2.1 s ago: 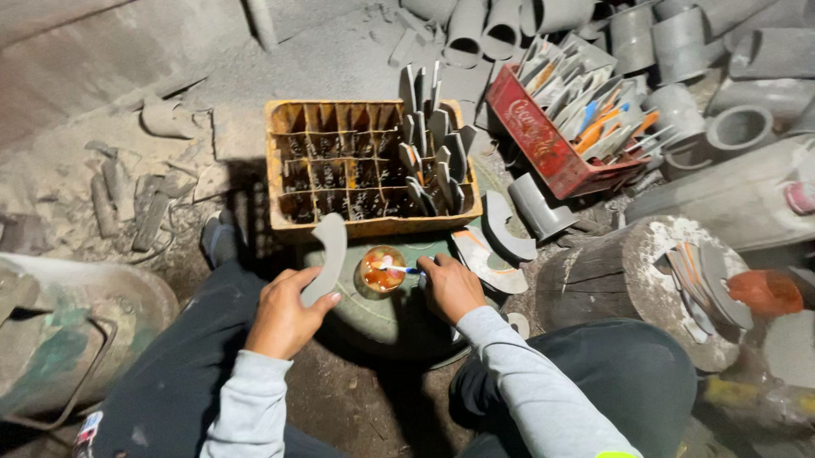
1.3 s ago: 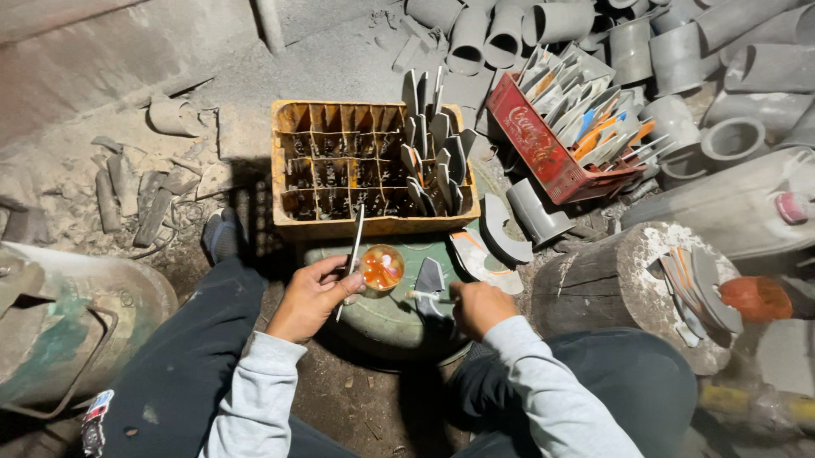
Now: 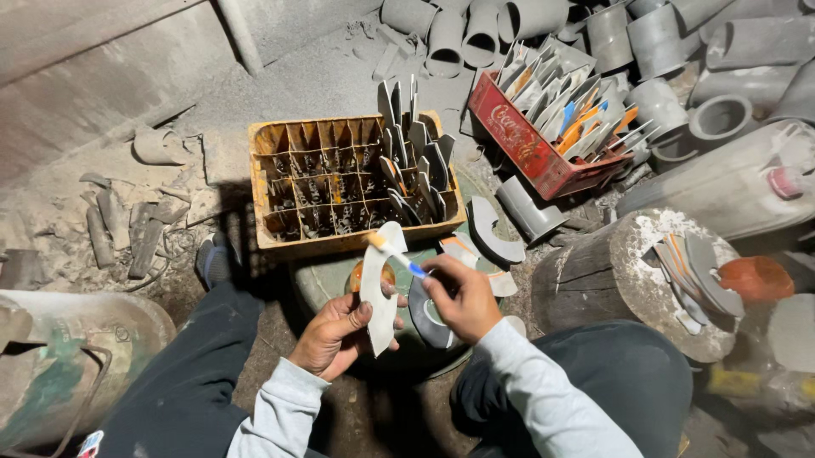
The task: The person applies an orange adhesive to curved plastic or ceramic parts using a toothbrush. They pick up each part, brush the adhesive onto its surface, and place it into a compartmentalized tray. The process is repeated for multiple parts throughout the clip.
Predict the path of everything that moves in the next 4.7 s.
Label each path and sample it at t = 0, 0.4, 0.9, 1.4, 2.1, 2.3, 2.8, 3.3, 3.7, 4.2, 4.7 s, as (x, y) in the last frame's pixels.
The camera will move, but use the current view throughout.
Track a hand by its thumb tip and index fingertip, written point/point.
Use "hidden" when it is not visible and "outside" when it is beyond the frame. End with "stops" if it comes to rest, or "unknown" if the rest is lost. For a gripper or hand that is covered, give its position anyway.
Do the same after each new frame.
blue and white toothbrush: (410, 265) (415, 262) (413, 266) (442, 245) (447, 235) (426, 255) (472, 221) (469, 206) (462, 201) (474, 185) (480, 193)
off-white curved flat piece: (373, 289) (362, 282) (362, 276) (358, 278) (372, 286) (373, 291) (349, 275) (337, 131) (341, 126) (346, 121) (350, 116)
left hand: (364, 303)/(390, 291) (358, 301)/(387, 286) (355, 295)/(383, 278) (349, 300)/(381, 282) (364, 311)/(390, 294) (365, 314)/(392, 299) (353, 307)/(369, 280) (316, 118)/(320, 113) (353, 108)/(357, 106) (360, 103)/(374, 81) (438, 316)/(414, 313)
right hand: (436, 272)/(433, 260) (431, 280)/(429, 271) (433, 276)/(430, 263) (456, 263)/(453, 253) (462, 257)/(460, 249) (444, 267)/(439, 254) (489, 239)/(488, 230) (493, 223)/(490, 216) (485, 215)/(484, 207) (496, 201)/(494, 191) (502, 211)/(500, 203)

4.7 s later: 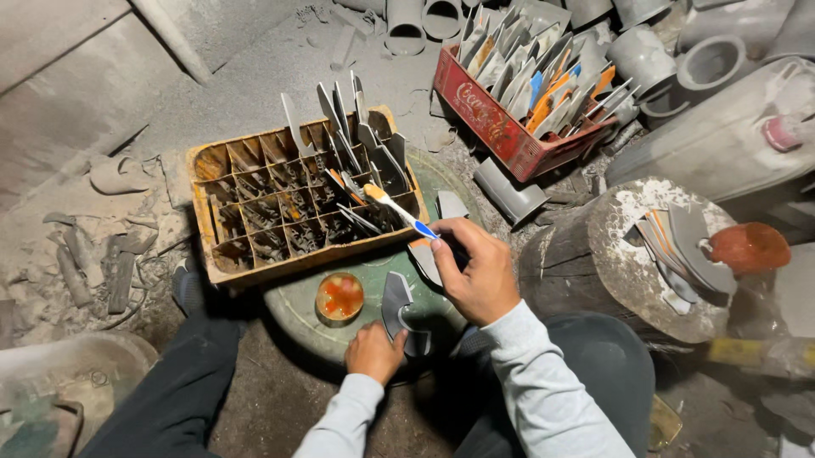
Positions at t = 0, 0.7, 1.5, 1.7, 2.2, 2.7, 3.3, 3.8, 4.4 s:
blue and white toothbrush: (413, 221) (393, 257) (364, 289) (358, 294) (397, 322) (360, 298) (347, 300) (372, 279) (365, 292)
dark gray curved flat piece: (393, 312) (354, 330) (243, 296) (248, 293) (255, 286) (302, 288) (308, 290) (310, 293) (293, 283)
left hand: (406, 331)/(383, 329) (375, 339)/(367, 339) (196, 297)/(222, 301) (205, 296)/(229, 302) (213, 291)/(238, 296) (262, 295)/(286, 294) (264, 303)/(289, 300) (265, 308)/(290, 303) (243, 301)/(270, 298)
right hand: (437, 240)/(435, 230) (417, 271)/(412, 261) (378, 293)/(376, 286) (372, 298)/(365, 290) (409, 318)/(411, 313) (383, 308)/(382, 298) (374, 313)/(373, 300) (388, 297)/(385, 288) (387, 309)/(382, 298)

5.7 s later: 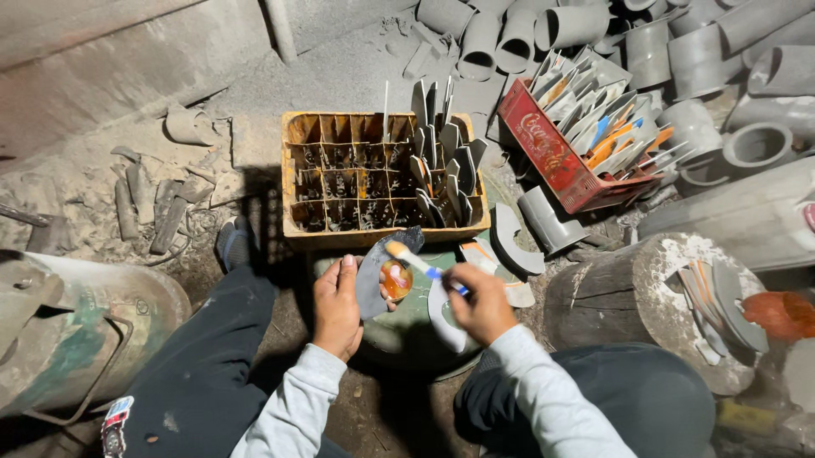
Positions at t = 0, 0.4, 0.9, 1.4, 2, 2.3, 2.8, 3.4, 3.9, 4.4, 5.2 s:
blue and white toothbrush: (427, 268) (422, 275) (412, 282) (431, 291) (425, 278) (426, 263) (415, 273) (450, 255) (450, 267) (481, 260) (423, 294)
dark gray curved flat piece: (373, 261) (376, 261) (340, 248) (336, 252) (357, 256) (367, 266) (371, 261) (367, 252) (383, 241) (426, 279) (387, 275)
left hand: (348, 258)/(372, 264) (351, 260)/(372, 266) (308, 241)/(331, 249) (316, 242)/(334, 249) (331, 245)/(352, 253) (339, 251)/(365, 262) (341, 252)/(364, 261) (336, 253)/(356, 258) (354, 254)/(355, 238) (405, 315)/(364, 230) (375, 316)/(372, 280)
right hand: (450, 290)/(445, 278) (451, 289)/(448, 279) (439, 293)/(430, 283) (452, 294)/(450, 294) (449, 297)/(440, 291) (442, 287)/(441, 278) (438, 297)/(435, 286) (465, 272)/(465, 266) (435, 288)/(420, 290) (475, 291)/(481, 305) (454, 310)/(450, 294)

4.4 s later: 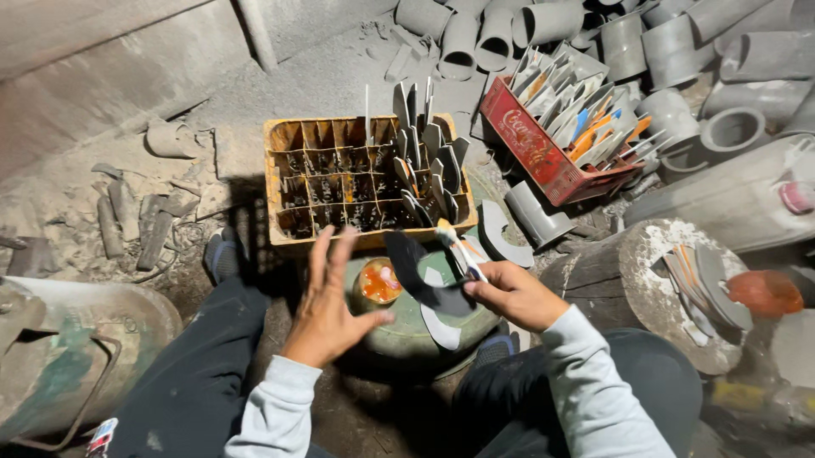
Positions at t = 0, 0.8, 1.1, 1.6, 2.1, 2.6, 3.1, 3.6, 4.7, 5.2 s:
blue and white toothbrush: (466, 258) (411, 295) (427, 277) (429, 281) (426, 271) (416, 276) (432, 311) (421, 273) (427, 265) (436, 264)
dark gray curved flat piece: (414, 280) (375, 279) (380, 294) (387, 295) (350, 270) (350, 273) (358, 270) (377, 294) (386, 293) (379, 292)
left hand: (394, 317)/(348, 235) (365, 320)/(360, 284) (357, 328)/(361, 293) (356, 329)/(362, 296) (331, 308)/(329, 276) (332, 311)/(329, 281) (338, 310)/(335, 282) (342, 331)/(350, 295) (336, 323)/(358, 294) (348, 327)/(355, 293)
right hand: (462, 289)/(469, 302) (443, 309)/(438, 293) (458, 294)/(446, 278) (459, 295)/(447, 275) (441, 279)/(434, 272) (429, 284)/(431, 279) (446, 314)/(444, 308) (444, 290)/(436, 274) (453, 281)/(446, 262) (459, 281)/(454, 266)

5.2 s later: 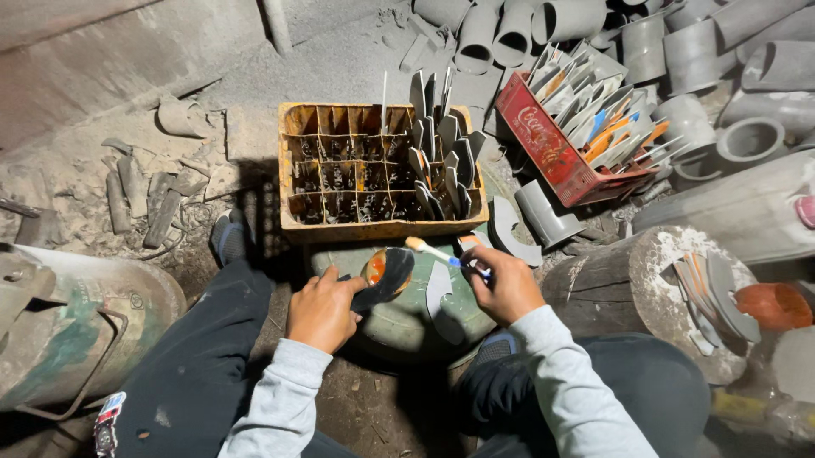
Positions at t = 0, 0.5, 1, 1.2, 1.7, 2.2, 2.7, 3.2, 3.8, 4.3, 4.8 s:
blue and white toothbrush: (448, 258) (429, 274) (522, 222) (501, 230) (412, 273) (422, 272) (432, 280) (456, 266) (449, 250) (465, 239) (431, 269)
dark gray curved flat piece: (388, 284) (388, 292) (389, 274) (387, 257) (366, 263) (350, 257) (345, 256) (367, 268) (396, 276) (386, 272) (384, 268)
left hand: (356, 317)/(364, 284) (349, 322)/(365, 290) (372, 320)/(374, 269) (388, 309)/(389, 267) (363, 292)/(367, 275) (350, 273)/(356, 260) (346, 281)/(350, 262) (358, 285)/(376, 278) (379, 294)/(405, 287) (365, 294)/(402, 288) (368, 286)/(399, 278)
right hand: (470, 277)/(466, 262) (455, 292)/(451, 274) (538, 240)/(540, 232) (517, 249)/(515, 240) (429, 292)/(423, 271) (438, 288)/(433, 270) (449, 292)/(448, 280) (475, 286)/(467, 278) (458, 281)/(455, 266) (479, 262)/(477, 248) (460, 283)/(455, 267)

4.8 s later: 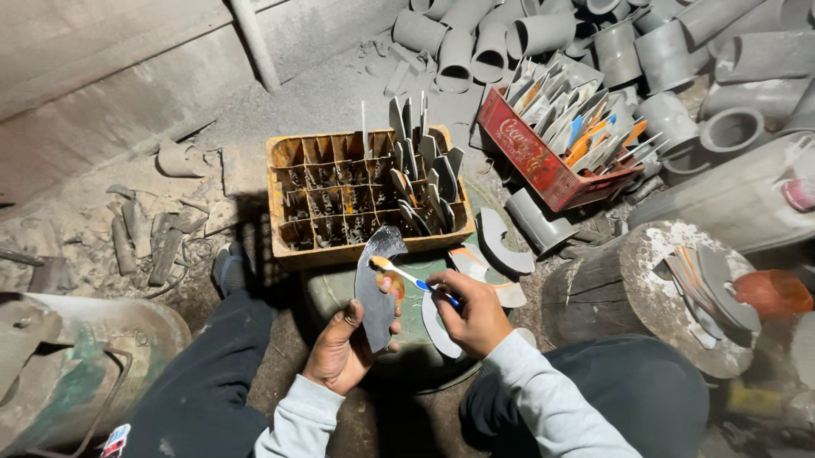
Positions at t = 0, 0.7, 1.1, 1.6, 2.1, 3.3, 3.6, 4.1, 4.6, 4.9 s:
blue and white toothbrush: (415, 281) (414, 281) (406, 302) (437, 267) (456, 248) (406, 298) (413, 309) (427, 278) (397, 289) (419, 290)
dark gray curved flat piece: (368, 284) (372, 287) (374, 286) (374, 292) (374, 289) (376, 295) (369, 325) (375, 350) (341, 292) (350, 289)
left hand: (353, 303)/(385, 293) (347, 304)/(384, 292) (352, 306)/(389, 299) (350, 310)/(387, 302) (348, 311)/(388, 299) (343, 311)/(367, 301) (351, 365)/(343, 267) (333, 376)/(350, 338) (322, 330)/(317, 300) (329, 324)/(328, 298)
right hand: (445, 293)/(439, 277) (442, 295)/(434, 280) (448, 302)/(433, 285) (462, 283)/(451, 266) (471, 269)/(466, 254) (400, 340)/(400, 315) (424, 355)/(416, 316) (433, 312)/(430, 286) (418, 296)/(408, 284) (432, 300)/(435, 289)

